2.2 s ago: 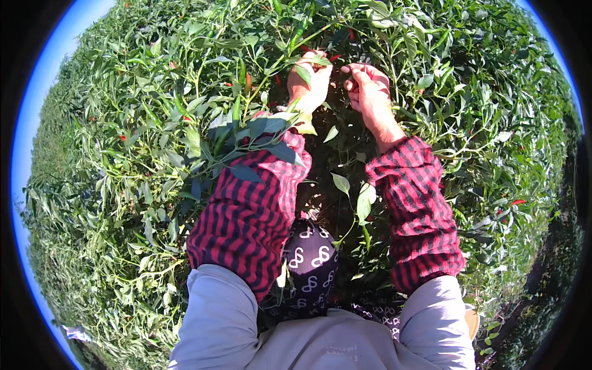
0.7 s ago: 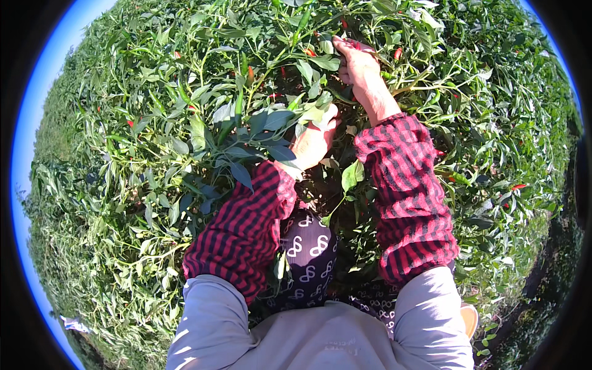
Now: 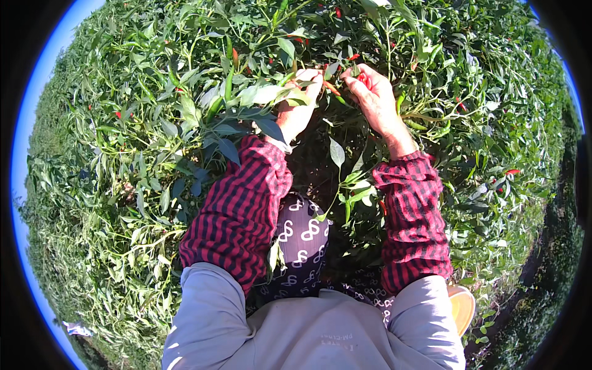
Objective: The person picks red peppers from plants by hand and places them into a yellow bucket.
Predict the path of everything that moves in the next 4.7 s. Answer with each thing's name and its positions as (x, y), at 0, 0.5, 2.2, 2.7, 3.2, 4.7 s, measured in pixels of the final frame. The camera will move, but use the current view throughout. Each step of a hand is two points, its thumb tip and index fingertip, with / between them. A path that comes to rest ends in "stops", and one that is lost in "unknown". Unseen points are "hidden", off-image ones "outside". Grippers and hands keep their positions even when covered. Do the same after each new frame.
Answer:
bunch of red peppers: (364, 80) (349, 84) (366, 62) (352, 67) (470, 295) hidden
left hand: (320, 80)/(320, 76) (320, 67)/(322, 75) (334, 115)/(334, 111) (332, 127)/(325, 119) (304, 113)/(305, 96) (204, 40)/(197, 39)
right hand: (349, 81)/(346, 81) (334, 83)/(343, 85) (348, 55)/(351, 64) (351, 53)/(340, 57) (480, 288)/(474, 283) (301, 73)/(306, 64)

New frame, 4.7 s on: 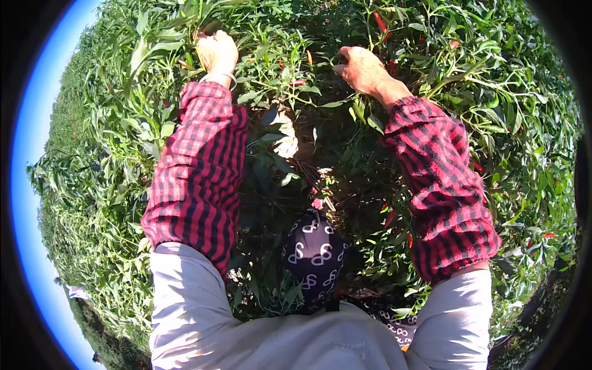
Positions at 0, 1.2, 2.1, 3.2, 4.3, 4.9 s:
red peppers with leaves: hidden hidden hidden (328, 116) (423, 322) (404, 324)
left hand: (225, 27)/(217, 26) (284, 90)/(283, 84) (285, 80)/(289, 65) (278, 89)/(285, 87) (420, 330)/(438, 319) (393, 335)/(411, 328)
right hand: (338, 70)/(343, 60) (348, 99)/(350, 113) (342, 75)/(340, 86) (321, 102)/(321, 110) (432, 316)/(431, 305) (411, 313)/(415, 312)

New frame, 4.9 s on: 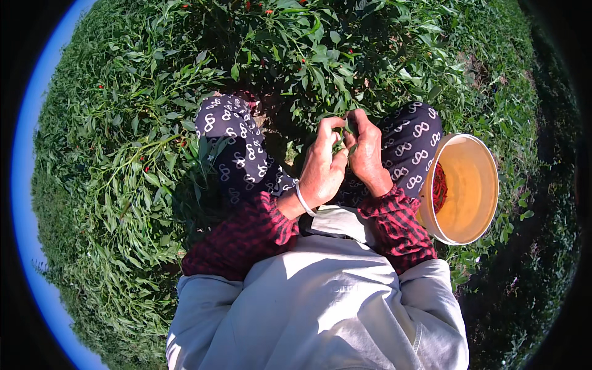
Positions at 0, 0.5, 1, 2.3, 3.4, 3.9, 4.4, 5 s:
small bunch of red-orange peppers: hidden hidden hidden hidden hidden hidden (275, 71) (291, 95)
left hand: (343, 149)/(345, 124) (328, 121)/(324, 99) (341, 120)/(342, 115) (296, 80)/(298, 79) (284, 78)/(280, 72) (268, 65)/(268, 68) (263, 59)/(266, 52) (268, 68)/(272, 65)
right hand: (348, 128)/(351, 123) (456, 168)/(461, 157) (322, 77)/(313, 60) (315, 81)/(316, 75) (297, 83)/(295, 70) (289, 61)/(293, 59) (273, 72)/(283, 58) (292, 85)/(293, 91)

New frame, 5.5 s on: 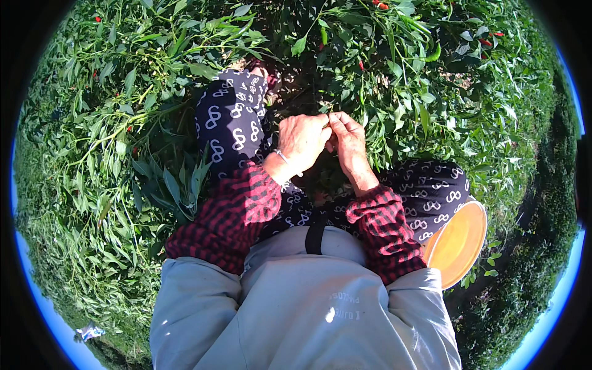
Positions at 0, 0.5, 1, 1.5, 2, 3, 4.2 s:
small bunch of red-orange peppers: (352, 111) (362, 122) (365, 146) (366, 151) (371, 155) (380, 162) hidden
left hand: (329, 128)/(324, 127) (355, 77)/(353, 75) (353, 67)/(358, 57) (323, 54)/(333, 58) (339, 119)/(336, 120) (324, 62)/(328, 60) (353, 84)/(366, 76)
right hand: (333, 115)/(326, 122) (368, 108)/(361, 106) (374, 135)/(365, 135) (373, 133)/(368, 133) (356, 119)/(349, 115) (389, 150)/(380, 152) (446, 175)/(446, 165)

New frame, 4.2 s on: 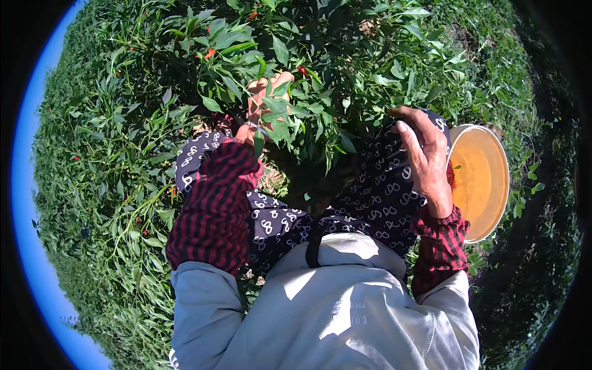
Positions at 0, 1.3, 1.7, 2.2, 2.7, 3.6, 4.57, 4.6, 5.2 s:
left hand: (285, 93)/(290, 80) (249, 117)/(246, 110) (238, 133)/(254, 122) (244, 131)/(248, 124) (196, 140)/(222, 122) (284, 150)/(273, 139) (237, 169)/(241, 152) (243, 167)/(244, 152) (271, 154)/(270, 138)
right hand: (404, 126)/(401, 115) (258, 189)/(267, 155) (259, 170)/(259, 135) (301, 151)/(312, 144) (303, 133)/(296, 137) (318, 131)/(315, 132) (275, 104)/(271, 100) (267, 109)/(262, 104) (291, 151)/(282, 135)

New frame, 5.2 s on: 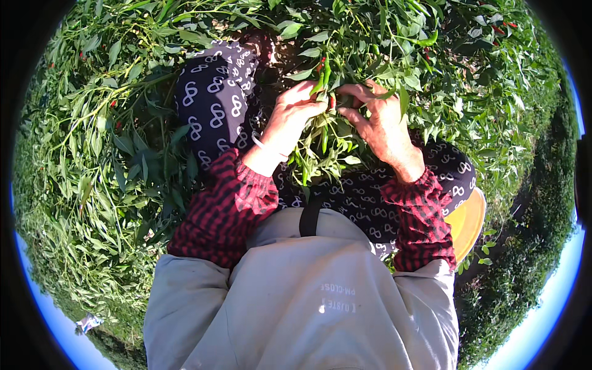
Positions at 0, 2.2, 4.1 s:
left hand: (325, 105)/(330, 87) (345, 69)/(348, 66) (384, 86)/(383, 68)
right hand: (345, 114)/(347, 93) (349, 51)/(339, 44) (344, 24)/(350, 25)

